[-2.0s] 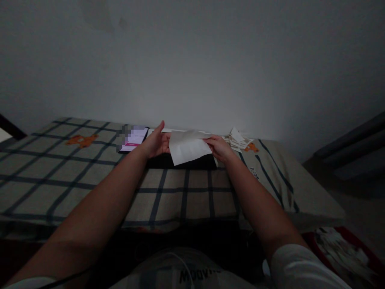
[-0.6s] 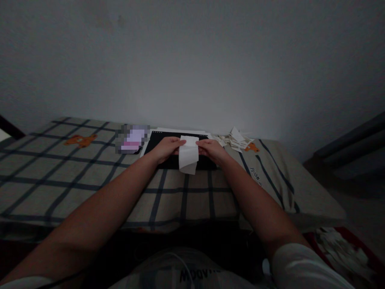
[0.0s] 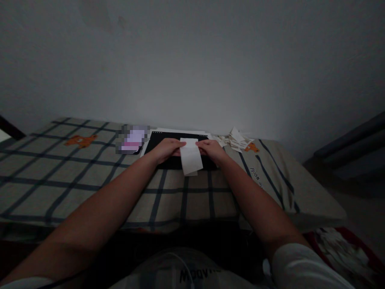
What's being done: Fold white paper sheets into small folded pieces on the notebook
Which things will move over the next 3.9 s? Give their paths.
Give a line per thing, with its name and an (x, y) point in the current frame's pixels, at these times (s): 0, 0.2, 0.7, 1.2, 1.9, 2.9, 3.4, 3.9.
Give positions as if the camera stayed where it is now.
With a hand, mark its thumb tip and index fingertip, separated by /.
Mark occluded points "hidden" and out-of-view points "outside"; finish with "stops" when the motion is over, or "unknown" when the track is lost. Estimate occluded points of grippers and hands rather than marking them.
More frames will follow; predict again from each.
white paper sheet: (191, 157) (191, 157) (192, 156) (193, 153) (189, 148) (188, 142) (190, 141) (191, 140)

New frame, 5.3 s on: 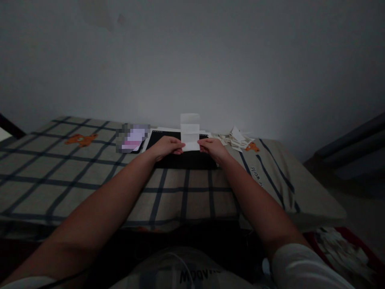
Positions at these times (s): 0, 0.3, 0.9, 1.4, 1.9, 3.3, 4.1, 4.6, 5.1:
white paper sheet: (190, 132) (191, 132) (192, 132) (190, 155) stops
left hand: (186, 146)/(184, 147) (187, 148)/(186, 150) (182, 139)/(179, 145) (181, 148)/(177, 151) (183, 142)/(182, 143) (191, 160)/(191, 147) (192, 160)/(191, 147) unknown
right hand: (196, 142)/(198, 144) (197, 141)/(199, 143) (196, 141)/(198, 145) (195, 144)/(193, 136) (195, 147)/(193, 149) (194, 150)/(192, 151) (195, 143)/(193, 144) (195, 153)/(195, 154) (197, 163)/(197, 164)

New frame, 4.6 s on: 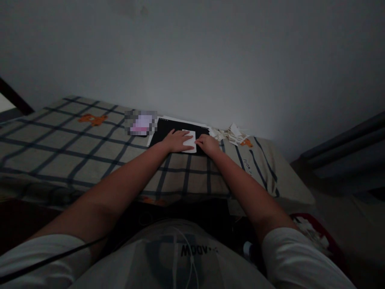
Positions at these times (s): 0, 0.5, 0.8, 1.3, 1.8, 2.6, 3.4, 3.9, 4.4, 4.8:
white paper sheet: (189, 141) (190, 141) (189, 141) (189, 141) (189, 142) (189, 141) (188, 141) (187, 133) (186, 137) (186, 142)
right hand: (196, 142)/(195, 144) (197, 151)/(197, 152) (197, 151)/(196, 152) (196, 142)/(196, 144) (195, 133)/(195, 134) (197, 149)/(196, 151) (194, 136)/(198, 129) (196, 134)/(196, 136) (197, 136)/(197, 138) (192, 141)/(191, 131)

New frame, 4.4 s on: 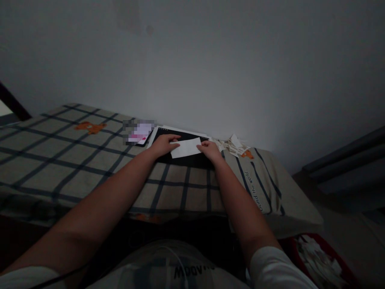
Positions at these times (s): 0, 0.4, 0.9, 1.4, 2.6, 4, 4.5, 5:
white paper sheet: (186, 148) (186, 152) (186, 151) (186, 149) (187, 149) (185, 147) (188, 142) (183, 138)
left hand: (178, 145)/(180, 137) (177, 145)/(184, 141) (179, 147)/(182, 140) (178, 143)/(180, 142) (182, 153)/(184, 144) (182, 143)/(181, 134) (180, 137)/(176, 129) (182, 138)/(181, 142)
right hand: (197, 146)/(198, 148) (192, 152)/(192, 141) (194, 151)/(193, 147) (195, 148)/(192, 146) (191, 155)/(191, 146) (195, 145)/(192, 147) (194, 143)/(192, 144) (184, 149)/(185, 146)

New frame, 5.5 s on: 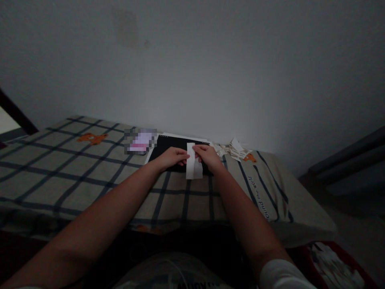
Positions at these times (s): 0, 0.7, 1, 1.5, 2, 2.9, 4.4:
white paper sheet: (192, 162) (192, 163) (193, 163) (192, 162) (192, 162) (192, 162) (191, 154)

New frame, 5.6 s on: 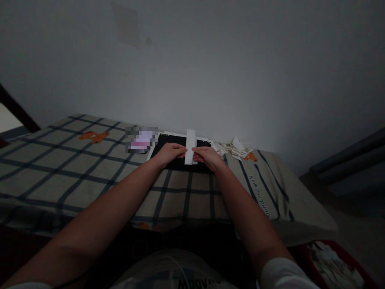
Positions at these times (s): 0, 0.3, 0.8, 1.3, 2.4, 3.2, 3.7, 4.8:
white paper sheet: (191, 147) (191, 147) (191, 146) (192, 144) (189, 140) (190, 143) (192, 154) (192, 164)

